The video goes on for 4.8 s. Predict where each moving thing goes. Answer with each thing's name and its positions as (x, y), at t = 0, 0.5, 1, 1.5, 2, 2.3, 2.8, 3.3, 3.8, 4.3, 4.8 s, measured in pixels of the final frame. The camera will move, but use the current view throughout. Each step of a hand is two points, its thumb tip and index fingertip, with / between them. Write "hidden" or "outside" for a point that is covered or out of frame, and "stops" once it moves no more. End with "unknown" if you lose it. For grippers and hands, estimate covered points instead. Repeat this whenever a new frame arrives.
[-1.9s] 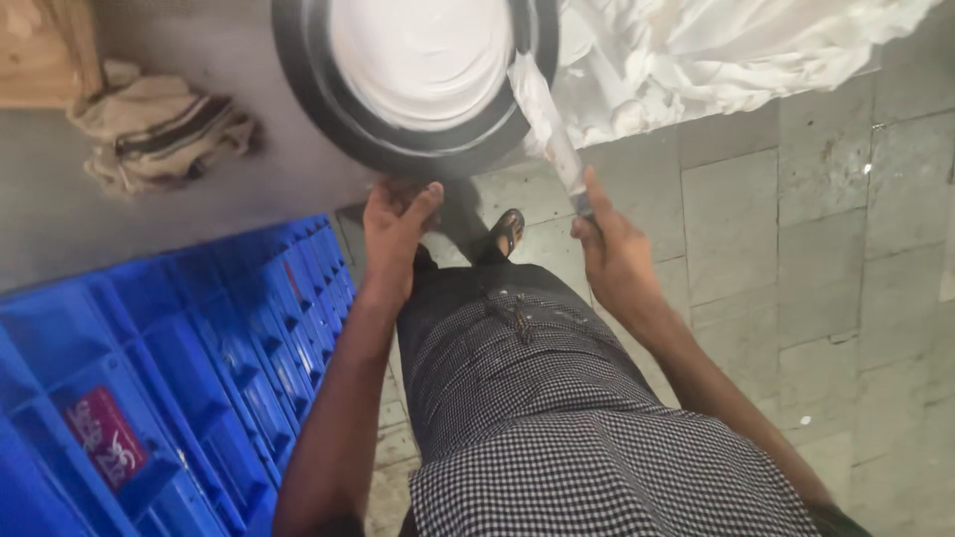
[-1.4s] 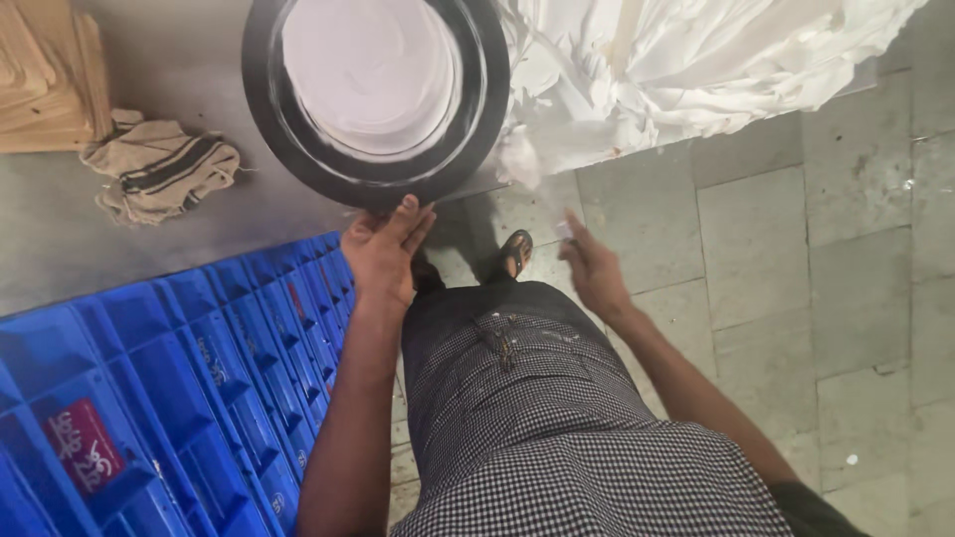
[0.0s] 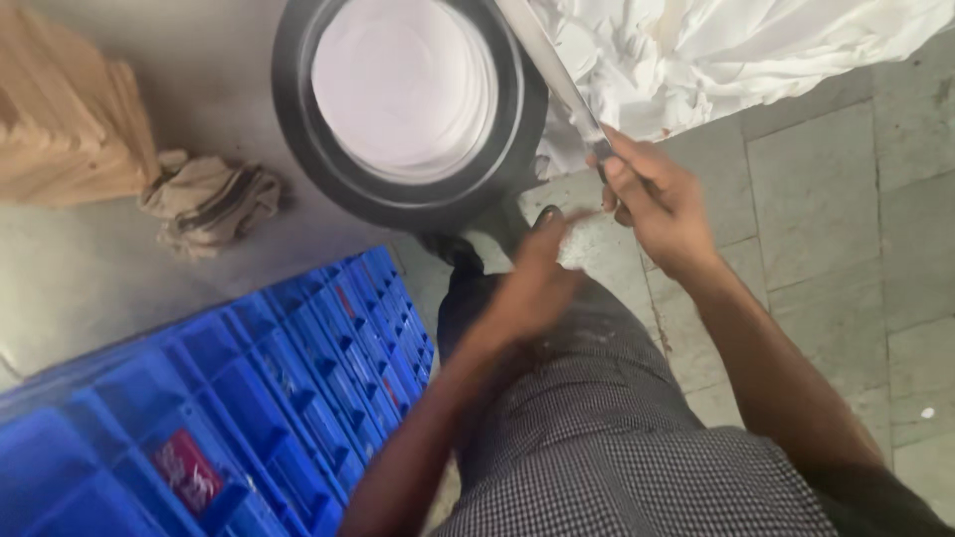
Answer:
metal icing spatula with black handle: (575, 104) (539, 105) (525, 112) (508, 128) (500, 137) (494, 141) (423, 246) (636, 110) (600, 152) (636, 188) (582, 185)
left hand: (586, 286)/(593, 230) (599, 246)/(558, 153) (595, 252)/(554, 160) (585, 261)/(548, 172) (576, 266)/(539, 180) (570, 267)/(533, 183) (522, 276)/(497, 230) (463, 205)/(456, 195) (282, 176)/(305, 169) (314, 81)/(333, 77) (445, 262)/(435, 246)
right hand: (614, 168)/(603, 132) (584, 165)/(569, 129) (576, 173)/(560, 137) (567, 190)/(551, 155) (561, 202)/(540, 168) (557, 208)/(539, 173) (540, 280)/(528, 285) (641, 183)/(640, 150) (616, 222)/(606, 218) (634, 243)/(623, 240) (613, 248)/(613, 201)

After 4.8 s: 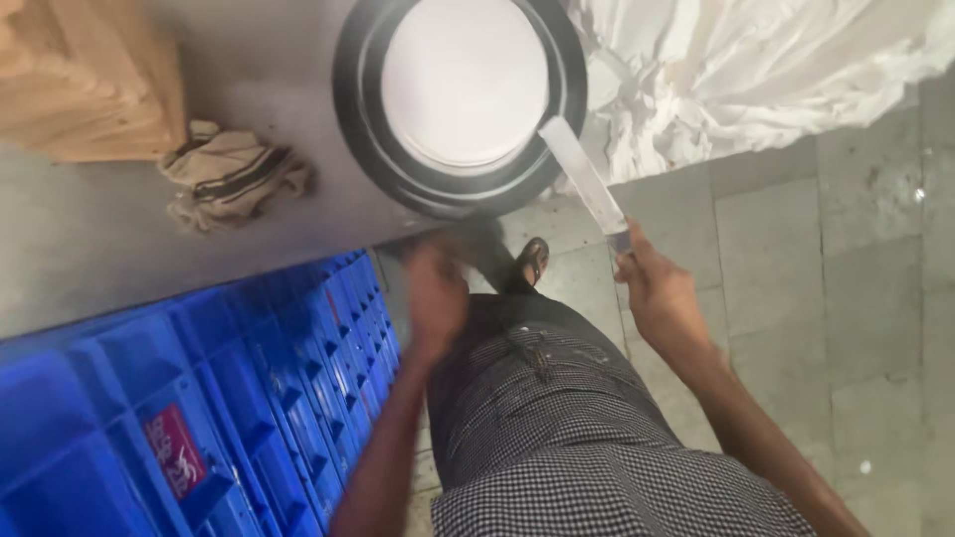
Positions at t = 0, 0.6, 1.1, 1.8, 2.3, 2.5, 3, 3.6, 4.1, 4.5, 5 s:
metal icing spatula with black handle: (600, 201) (608, 220) (293, 223) (621, 164) (609, 151) (585, 157) (577, 130) (596, 162) (655, 147) (682, 147) (671, 134)
beige striped cloth: (231, 176) (319, 232) (275, 218) (271, 146) stops
metal ladle: hidden hidden hidden hidden hidden hidden outside outside (395, 79) (401, 134) outside
left hand: (455, 266)/(446, 250) (292, 221)/(286, 203) (311, 235)/(272, 210) (330, 165)/(385, 167) outside unknown
right hand: (625, 262)/(627, 218) (631, 281)/(628, 241) (342, 263)/(342, 227) (625, 230)/(626, 228) (635, 212)/(633, 214) (621, 216)/(618, 214) (614, 192)/(610, 190) (602, 225)/(601, 221) (661, 215)/(665, 210) (691, 215)/(687, 204) (675, 194)/(664, 171)

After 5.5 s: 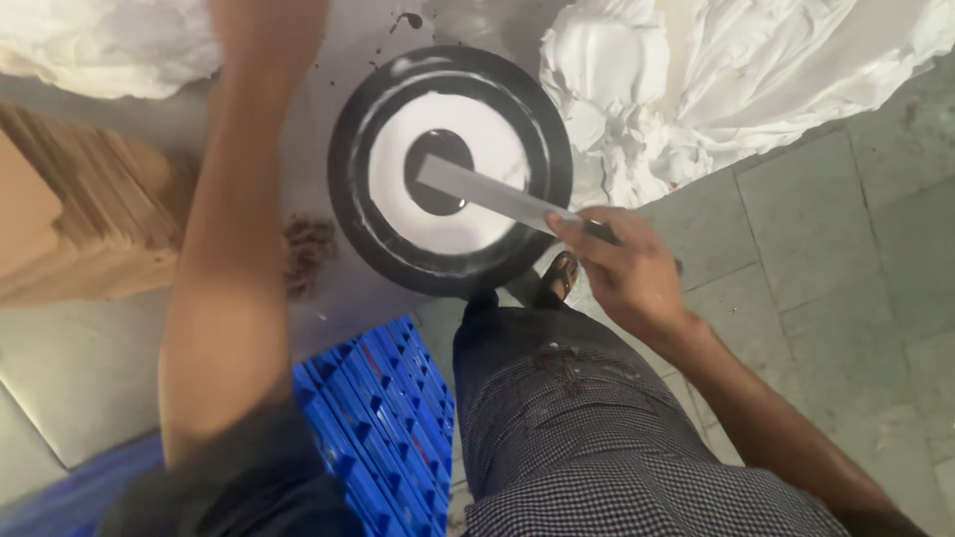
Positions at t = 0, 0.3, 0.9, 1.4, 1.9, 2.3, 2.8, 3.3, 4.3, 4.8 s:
metal icing spatula with black handle: (534, 212) (561, 185) (558, 200) (555, 205) (550, 211) (532, 225) outside outside (588, 230) (589, 229)
left hand: outside/(294, 9) (338, 214)/(343, 213) (382, 274)/(400, 264) (491, 283)/(490, 278) (567, 299)/(567, 288) (532, 292)/(525, 279) (498, 304)/(491, 289) (566, 214)/(557, 208) (408, 282)/(463, 233) (422, 286)/(482, 243)
right hand: (579, 244)/(555, 216) (605, 222)/(578, 192) (606, 234)/(580, 210) (600, 236)/(576, 212) (595, 240)/(572, 216) (577, 256)/(554, 243) outside (932, 16)/outside (613, 243)/(568, 236) (608, 245)/(566, 236)

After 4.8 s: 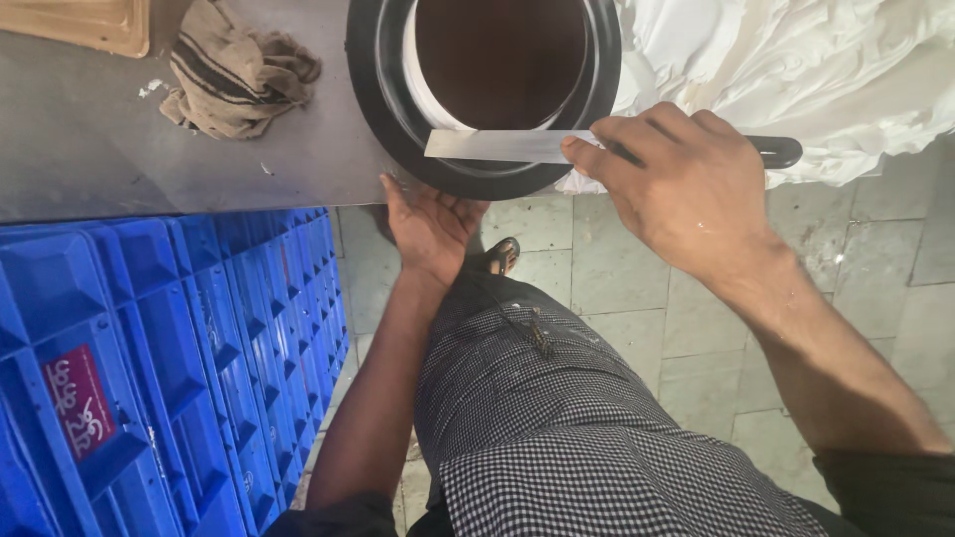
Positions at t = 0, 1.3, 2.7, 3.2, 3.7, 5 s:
metal icing spatula with black handle: (600, 148) (616, 157) (642, 172) (636, 192) (589, 164) (595, 232)
black cake turntable: (482, 66) (483, 66) (441, 57) (454, 55) (474, 61) (472, 58)
left hand: (381, 179)/(458, 163) (395, 190)/(458, 187) (402, 224)/(458, 222) (358, 132)/(394, 134) (498, 259)/(509, 263) (546, 177)/(536, 169)
right hand: (610, 173)/(576, 145) (626, 178)/(592, 152) (629, 211)/(644, 181) (624, 244)/(638, 214) (596, 217)/(606, 169) (628, 270)/(621, 245)

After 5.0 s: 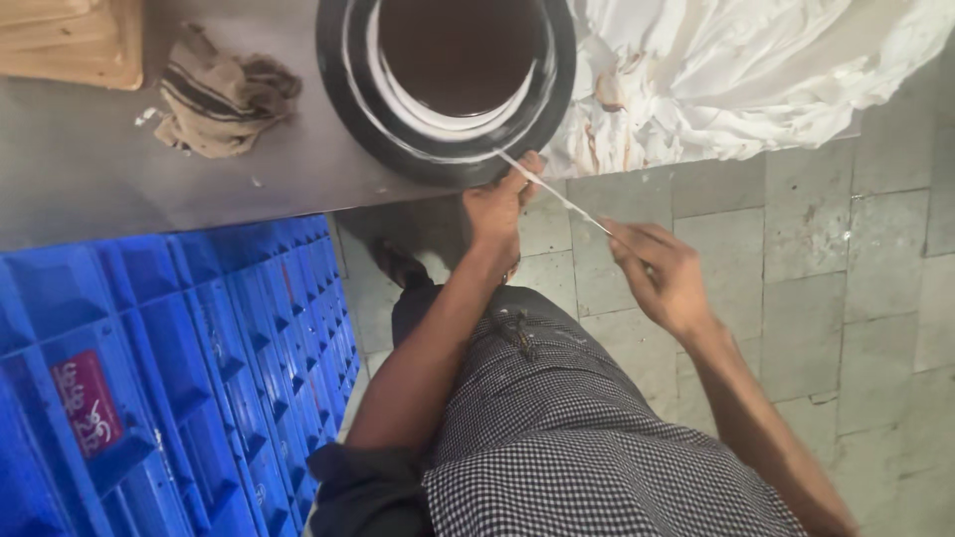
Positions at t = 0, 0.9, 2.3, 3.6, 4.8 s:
metal icing spatula with black handle: (582, 213) (549, 181) (668, 136) (415, 264) (477, 75)
round white-frosted cake: (455, 49) (455, 49) (455, 49) (318, 239) outside
red square cake board: hidden hidden outside (322, 250) outside
left hand: (530, 168)/(520, 162) (350, 180)/(382, 171) (41, 216)/outside (209, 300)/(267, 233) outside
right hand: (618, 248)/(609, 223) (584, 211)/(571, 187) (671, 168)/(665, 141) (444, 273)/(431, 256) (539, 94)/(503, 108)

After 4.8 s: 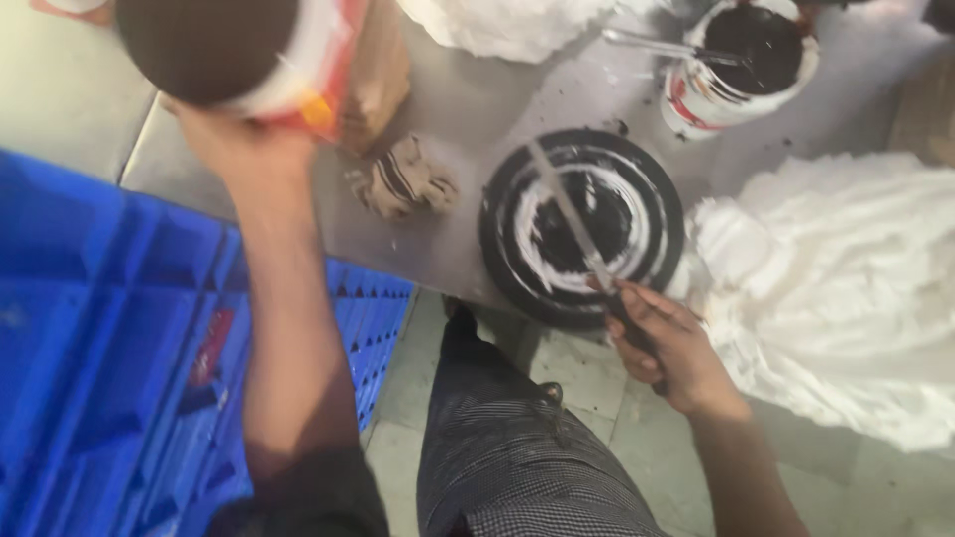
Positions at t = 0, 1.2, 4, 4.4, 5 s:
metal icing spatula with black handle: (594, 261) (698, 275) (595, 257) (676, 296) (684, 253)
left hand: (162, 87)/(204, 32) (196, 150)/(216, 136) unknown
right hand: (636, 297)/(603, 290) (704, 307)/(700, 299) (608, 290)/(594, 277) (642, 351)/(674, 340) (643, 275)/(672, 268)

